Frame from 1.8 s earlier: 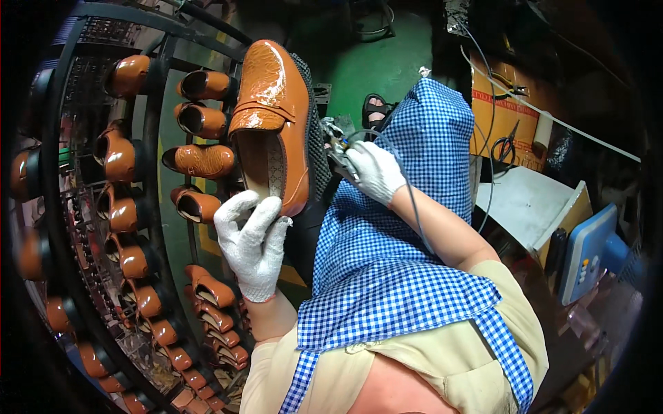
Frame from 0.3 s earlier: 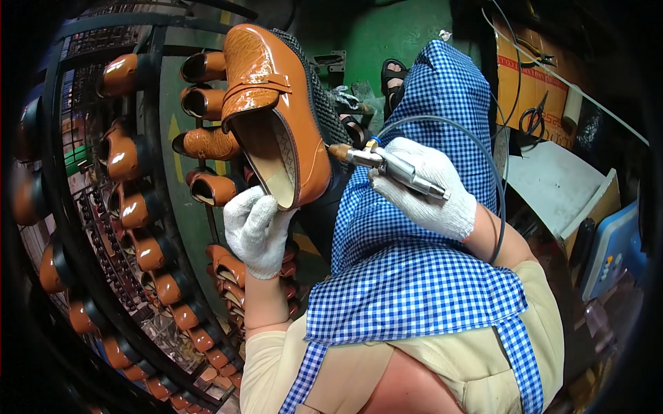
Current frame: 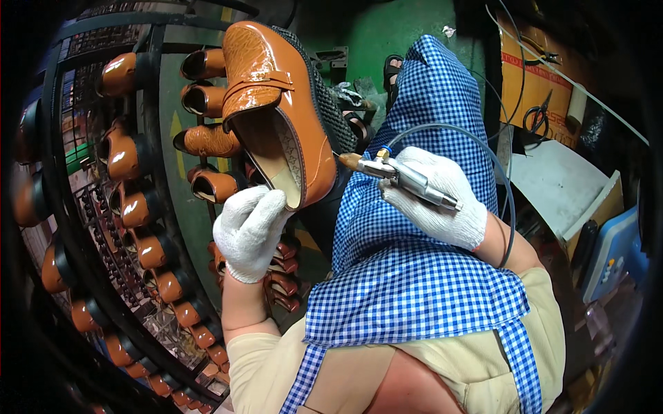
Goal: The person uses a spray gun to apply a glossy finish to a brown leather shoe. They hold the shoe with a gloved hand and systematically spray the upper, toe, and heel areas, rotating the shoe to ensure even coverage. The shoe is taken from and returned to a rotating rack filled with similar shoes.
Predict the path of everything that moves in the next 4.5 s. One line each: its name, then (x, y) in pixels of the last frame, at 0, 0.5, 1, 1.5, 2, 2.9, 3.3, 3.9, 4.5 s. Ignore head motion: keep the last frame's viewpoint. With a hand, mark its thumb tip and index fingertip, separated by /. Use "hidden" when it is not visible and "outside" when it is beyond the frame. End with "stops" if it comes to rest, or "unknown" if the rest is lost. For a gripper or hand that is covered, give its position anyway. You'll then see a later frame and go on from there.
metal spray gun with hose: (404, 178) (429, 185) (438, 106) (374, 59) (350, 122) (410, 176) (447, 177) (440, 100) (387, 100)
brown leather loafer: (273, 112) (284, 103) (338, 56) (274, 102) (261, 103) (277, 121) (283, 110) (353, 40) (285, 102)
black mesh swivel shoe stand: (324, 98) (346, 98) (327, 102) (310, 107) (309, 101) (319, 94) (321, 80) hidden hidden
left hand: (288, 207)/(283, 192) (303, 182)/(311, 165) (351, 62)/(328, 49) (282, 10)/(257, 7) (217, 150)/(213, 135) (295, 197)/(312, 172) (331, 171)/(361, 121) (359, 60)/(328, 27) (303, 11)/(245, 16)
right hand: (381, 196)/(388, 187) (405, 203)/(416, 191) (413, 118)/(419, 106) (350, 74)/(356, 64) (332, 136)/(329, 118) (392, 192)/(400, 183) (427, 192)/(437, 181) (413, 105)/(419, 98) (362, 112)/(366, 99)

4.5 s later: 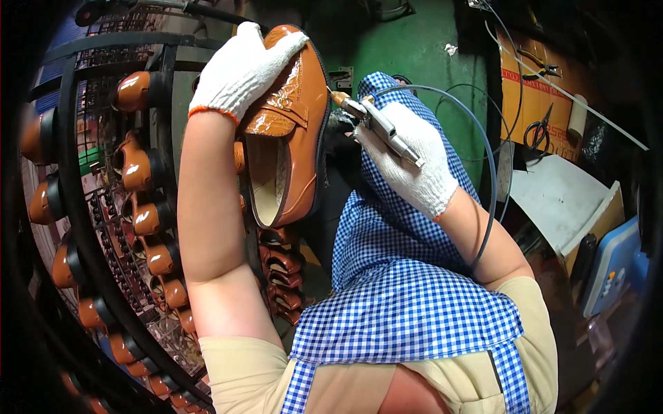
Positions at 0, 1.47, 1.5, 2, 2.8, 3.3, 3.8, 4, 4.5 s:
metal spray gun with hose: (379, 126) (403, 145) (398, 145) (375, 143) (404, 99) (393, 88) (372, 108) (370, 122) (358, 146)
brown leather loafer: (287, 126) (231, 182) (221, 190) (242, 289) (221, 241) stops
brown leather loafer: hidden (236, 274) (236, 274) (236, 274) (242, 275) (250, 285) (216, 201) (238, 140) (258, 130)
left hand: (301, 40)/(249, 43) (248, 218)/(253, 200) (226, 227)/(237, 206) (278, 289)/(272, 300) (243, 262)/(233, 262) (276, 293)/(268, 293) (295, 262)/(268, 263) (309, 211)/(287, 203) (289, 230)/(276, 223)
right hand: (356, 138)/(360, 125) (386, 161)/(383, 146) (384, 163)/(377, 145) (361, 162)/(355, 133) (396, 113)/(383, 80) (381, 102)/(374, 79) (356, 128)/(354, 101) (359, 142)/(356, 119) (355, 157)/(361, 148)

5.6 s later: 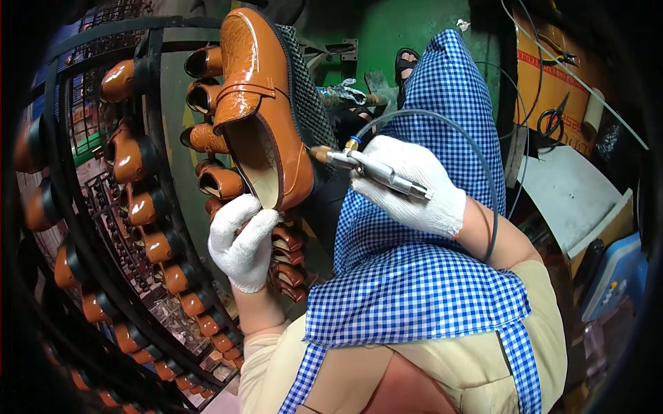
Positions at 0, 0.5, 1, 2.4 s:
metal spray gun with hose: (375, 171) (413, 179) (433, 176) (377, 179)
brown leather loafer: (259, 109) (272, 112) (286, 104) (271, 115)
black mesh swivel shoe stand: (309, 93) (317, 94) (321, 81) (321, 95)
left hand: (269, 215)/(269, 210) (295, 208)/(315, 191) (319, 137)/(344, 115) (266, 210)/(254, 194)
right hand: (354, 189)/(359, 175) (388, 198)/(396, 186) (405, 190)/(418, 181) (361, 192)/(365, 182)

